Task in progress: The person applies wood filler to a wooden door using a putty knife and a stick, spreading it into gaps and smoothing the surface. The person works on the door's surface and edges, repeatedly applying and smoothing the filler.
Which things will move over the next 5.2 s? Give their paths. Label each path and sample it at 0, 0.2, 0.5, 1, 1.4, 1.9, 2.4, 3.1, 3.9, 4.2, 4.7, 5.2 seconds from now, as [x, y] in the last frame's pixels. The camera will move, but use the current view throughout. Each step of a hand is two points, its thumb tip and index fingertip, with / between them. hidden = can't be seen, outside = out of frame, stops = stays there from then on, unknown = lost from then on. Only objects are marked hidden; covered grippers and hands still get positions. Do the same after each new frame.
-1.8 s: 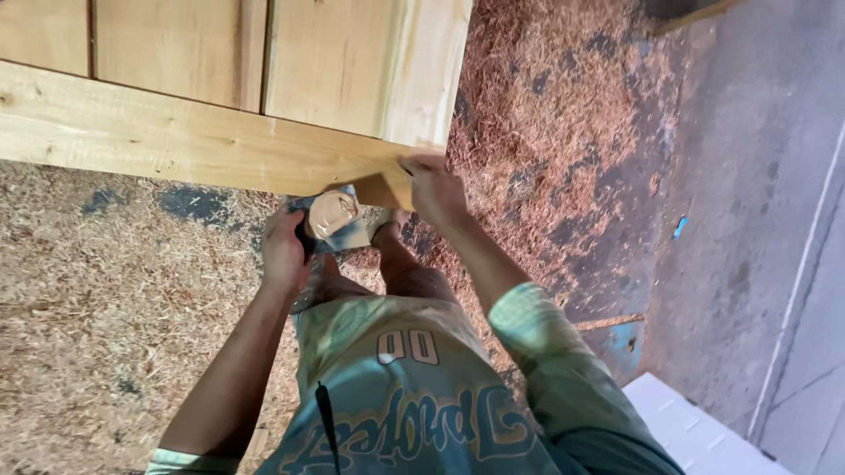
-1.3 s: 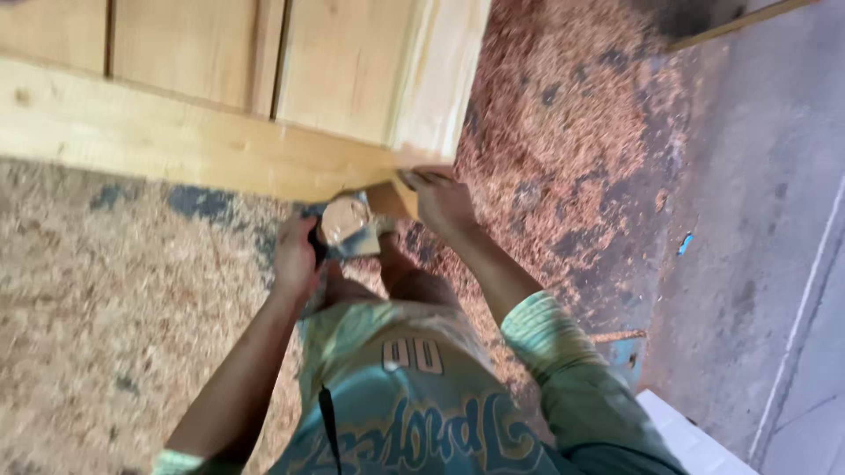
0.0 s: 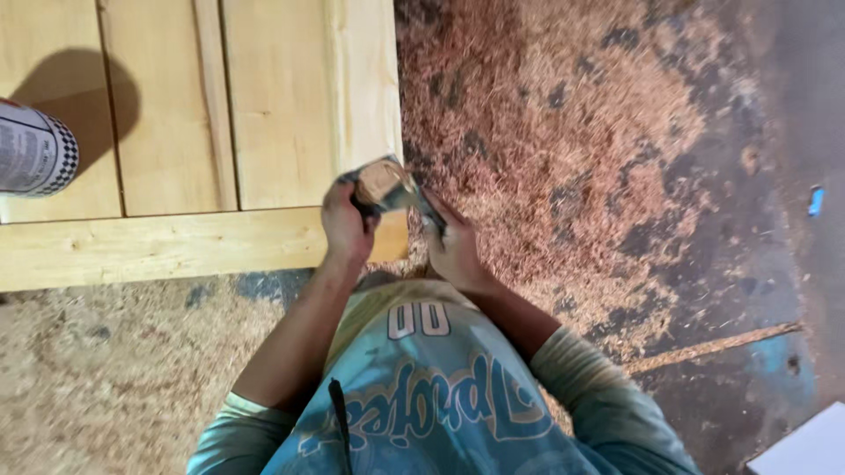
metal scraper with a blob of wood filler: [379, 186] [393, 160] [430, 152] [416, 163] [458, 134] outside outside outside outside outside outside outside
dark flat putty knife: [426, 207] [484, 191] [493, 157] [543, 147] [550, 92] outside outside outside outside outside outside outside
left hand: [345, 184]/[357, 183] [361, 160]/[371, 157] [401, 146]/[410, 140] [390, 173]/[400, 170] [427, 133]/[436, 137] outside outside outside outside outside outside outside
right hand: [429, 220]/[421, 194] [481, 185]/[468, 171] [517, 159]/[490, 151] [542, 159]/[522, 147] [556, 99]/[545, 84] outside outside outside outside outside outside outside

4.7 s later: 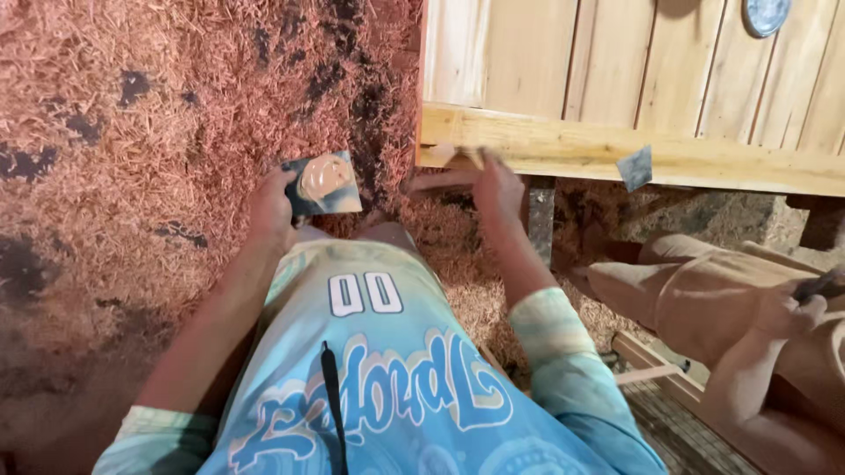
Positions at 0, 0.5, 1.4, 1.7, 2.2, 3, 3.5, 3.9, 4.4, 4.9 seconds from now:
metal scraper with a blob of wood filler: [323, 185] [343, 160] [334, 121] [307, 153] [307, 168] [382, 87] [417, 22] outside [519, 14] outside
dark flat putty knife: [473, 158] [422, 153] [434, 146] [438, 157] [456, 145] [403, 101] [464, 23] outside [445, 157] [377, 135]
left hand: [288, 165]/[296, 163] [315, 149]/[328, 147] [303, 110]/[305, 102] [272, 150]/[280, 143] [275, 154]/[282, 147] [352, 68]/[363, 70] outside outside outside outside
right hand: [480, 167]/[476, 146] [419, 165]/[410, 150] [447, 153]/[429, 134] [434, 188]/[425, 159] [459, 150]/[457, 144] [398, 109]/[407, 85] [470, 39]/[460, 6] [530, 22]/outside [441, 160]/[457, 164] [370, 132]/[369, 137]

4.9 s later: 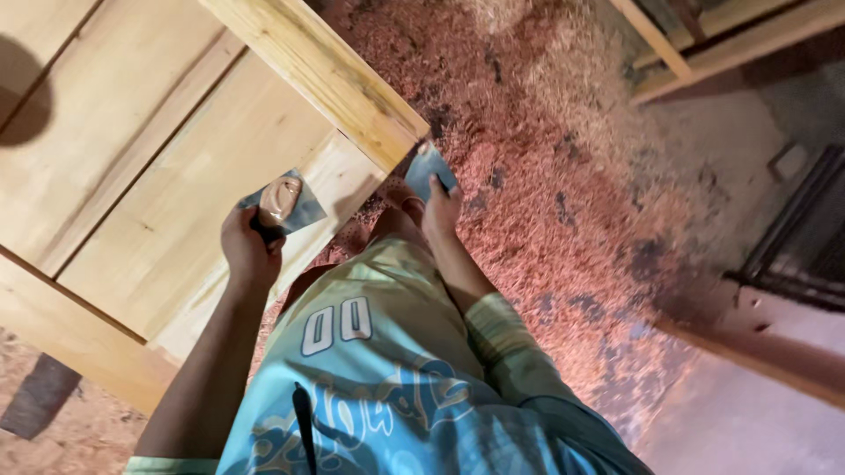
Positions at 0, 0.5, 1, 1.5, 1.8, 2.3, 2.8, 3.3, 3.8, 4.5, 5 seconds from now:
metal scraper with a blob of wood filler: [284, 205] [274, 214] [273, 212] [298, 207] [324, 189] [292, 189] [267, 224] [285, 217] [328, 196] [270, 226] [443, 281]
dark flat putty knife: [429, 172] [419, 158] [407, 168] [390, 194] [366, 215] [437, 180] [420, 155] [401, 184] [368, 223] [355, 111] [388, 148]
left hand: [249, 206]/[258, 211] [240, 214]/[251, 217] [240, 213]/[248, 218] [267, 204]/[271, 209] [290, 184]/[296, 189] [263, 191]/[264, 200] [235, 228]/[238, 236] [256, 219]/[259, 225] [300, 197]/[303, 199] [271, 257]/[267, 245] [456, 307]/[448, 299]
right hand: [434, 178]/[436, 175] [412, 163]/[412, 163] [397, 178]/[395, 190] [392, 203]/[390, 192] [377, 227]/[361, 201] [435, 184]/[438, 182] [409, 159]/[414, 165] [394, 196]/[394, 199] [372, 236]/[362, 204] [380, 100]/[355, 121] [416, 130]/[400, 161]

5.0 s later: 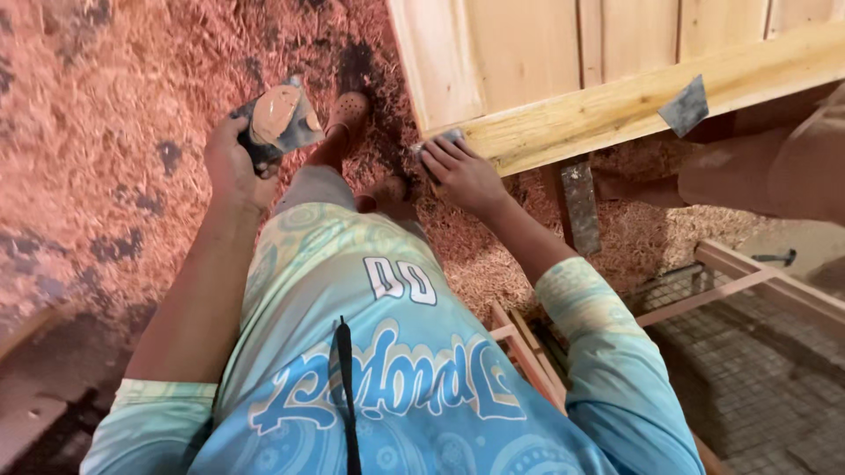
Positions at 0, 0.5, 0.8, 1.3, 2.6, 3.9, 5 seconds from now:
metal scraper with a blob of wood filler: [279, 121] [318, 121] [372, 128] [419, 96] [359, 132] [349, 125] [488, 97]
dark flat putty knife: [440, 148] [467, 200] [491, 205] [435, 167] [454, 138] [437, 143] [540, 187]
left hand: [238, 117]/[253, 114] [282, 112]/[291, 107] [342, 120]/[353, 118] [396, 69]/[411, 71] [333, 129]/[345, 115] [321, 118]/[335, 105] [466, 77]/[480, 82]
right hand: [439, 181]/[422, 151] [474, 223]/[455, 197] [500, 231]/[486, 209] [460, 171]/[437, 152] [459, 162]/[456, 137] [437, 165]/[425, 141] [531, 194]/[550, 169]

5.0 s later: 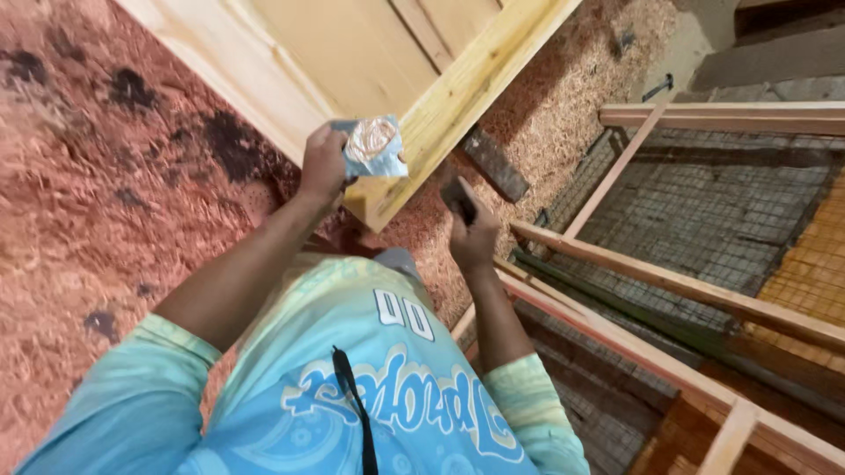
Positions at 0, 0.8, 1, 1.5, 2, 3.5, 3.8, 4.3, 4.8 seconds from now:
metal scraper with a blob of wood filler: [372, 146] [512, 184] [528, 188] [564, 166] [565, 127] outside outside outside outside
dark flat putty knife: [458, 199] [566, 189] [589, 197] [652, 199] [686, 144] outside outside outside outside
left hand: [344, 141]/[358, 138] [504, 169]/[523, 167] [514, 177]/[523, 171] [550, 152]/[556, 151] [551, 112]/[551, 117] outside outside outside outside
right hand: [454, 207]/[457, 182] [569, 197]/[564, 191] [591, 205]/[585, 198] [652, 203]/[649, 200] [685, 150]/[680, 144] outside outside outside outside

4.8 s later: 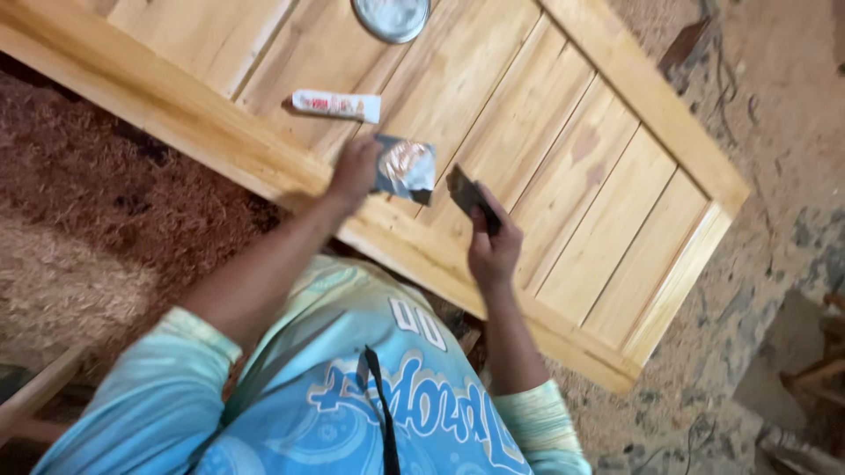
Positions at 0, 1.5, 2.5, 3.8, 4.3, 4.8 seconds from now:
metal scraper with a blob of wood filler: [404, 168] [330, 183] [327, 198] [328, 198] [345, 205] [343, 185]
dark flat putty knife: [470, 197] [407, 183] [430, 169] [397, 202] [410, 184] [414, 171]
left hand: [378, 141]/[390, 148] [302, 177]/[313, 173] [300, 190]/[312, 190] [301, 191]/[313, 189] [319, 195]/[329, 195] [316, 179]/[323, 176]
right hand: [470, 209]/[471, 187] [408, 198]/[402, 179] [431, 170]/[428, 163] [402, 209]/[394, 201] [413, 187]/[415, 184] [413, 176]/[404, 165]

